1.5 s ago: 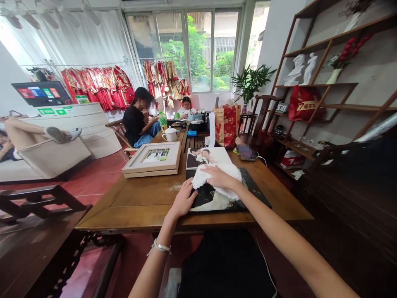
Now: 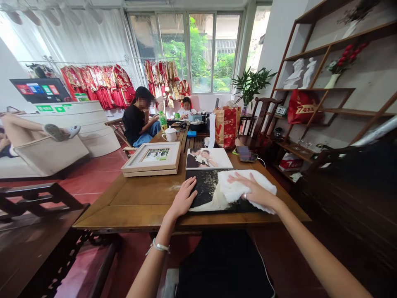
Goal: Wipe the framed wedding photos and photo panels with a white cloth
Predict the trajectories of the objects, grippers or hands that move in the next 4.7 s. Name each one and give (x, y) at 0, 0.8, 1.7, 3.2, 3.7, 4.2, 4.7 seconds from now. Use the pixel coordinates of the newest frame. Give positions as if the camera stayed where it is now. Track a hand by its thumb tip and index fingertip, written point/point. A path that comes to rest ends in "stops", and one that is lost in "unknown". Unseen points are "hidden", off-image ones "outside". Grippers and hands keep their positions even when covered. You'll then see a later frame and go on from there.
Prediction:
white cloth: (246, 188) (240, 190) (249, 192) (222, 199) (249, 185) (231, 207) (239, 182)
right hand: (244, 195)/(227, 181) (239, 203)/(221, 186) (254, 206)/(233, 185) (223, 215)/(205, 192) (243, 191)/(233, 177) (237, 226)/(214, 204) (232, 192)/(224, 178)

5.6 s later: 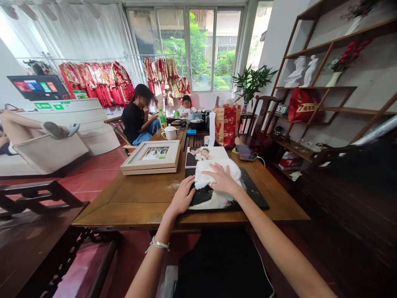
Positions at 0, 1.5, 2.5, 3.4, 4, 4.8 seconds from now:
white cloth: (218, 175) (220, 179) (227, 180) (225, 197) (249, 183) (262, 200)
right hand: (213, 185)/(203, 174) (214, 192)/(202, 181) (220, 193)/(208, 182) (226, 215)/(204, 197) (250, 196)/(231, 181) (266, 219)/(240, 198)

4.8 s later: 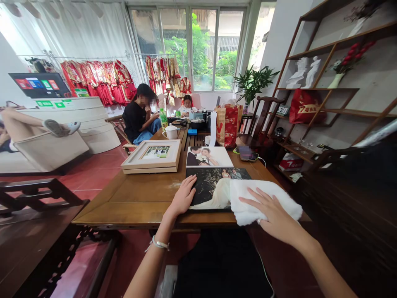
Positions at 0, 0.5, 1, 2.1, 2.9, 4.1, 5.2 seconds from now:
white cloth: (263, 201) (222, 180) (221, 172) (247, 180) (219, 177) (227, 205) (247, 187)
right hand: (267, 221)/(240, 199) (220, 192)/(205, 182) (223, 177)/(209, 175) (237, 186)/(226, 186) (214, 185)/(202, 172) (225, 225)/(204, 201) (246, 197)/(231, 180)

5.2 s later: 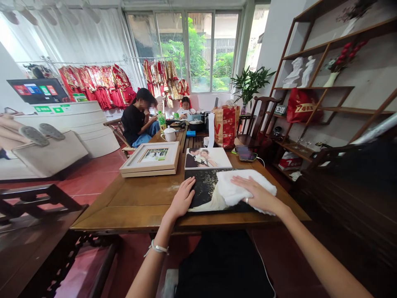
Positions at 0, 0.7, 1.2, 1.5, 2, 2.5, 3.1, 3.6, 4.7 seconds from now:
white cloth: (246, 188) (256, 199) (229, 177) (240, 176) (238, 203) (217, 189) (231, 172) (245, 173) (222, 176)
right hand: (245, 198)/(230, 181) (262, 218)/(239, 193) (224, 187)/(219, 173) (230, 182)/(226, 170) (245, 221)/(222, 199) (217, 204)/(202, 187) (224, 179)/(219, 170) (238, 179)/(232, 169) (217, 186)/(208, 173)

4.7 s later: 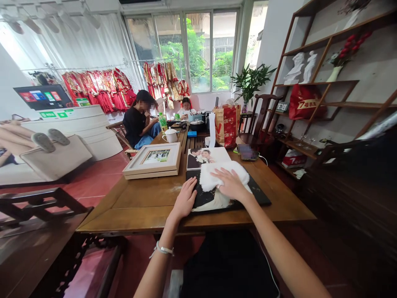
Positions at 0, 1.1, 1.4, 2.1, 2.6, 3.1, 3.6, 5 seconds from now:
white cloth: (224, 176) (201, 172) (222, 173) (249, 179) (233, 202) (240, 177) (246, 198) (221, 208)
right hand: (219, 186)/(210, 174) (193, 171)/(195, 171) (210, 172)/(208, 170) (237, 185)/(231, 176) (226, 220)/(209, 200) (229, 183)/(224, 171) (242, 213)/(225, 195) (207, 228)/(198, 207)

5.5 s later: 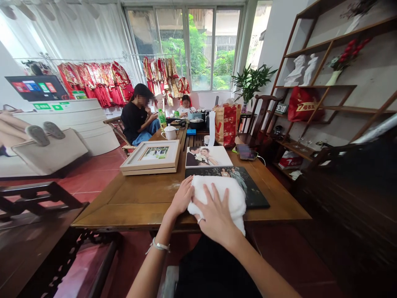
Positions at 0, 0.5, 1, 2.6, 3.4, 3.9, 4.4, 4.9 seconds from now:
white cloth: (217, 199) (246, 182) (227, 195) (222, 182) (221, 175) (220, 172) (230, 186) (256, 187)
right hand: (197, 215)/(193, 196) (230, 187)/(224, 180) (219, 215)/(204, 201) (220, 196)/(206, 181) unknown

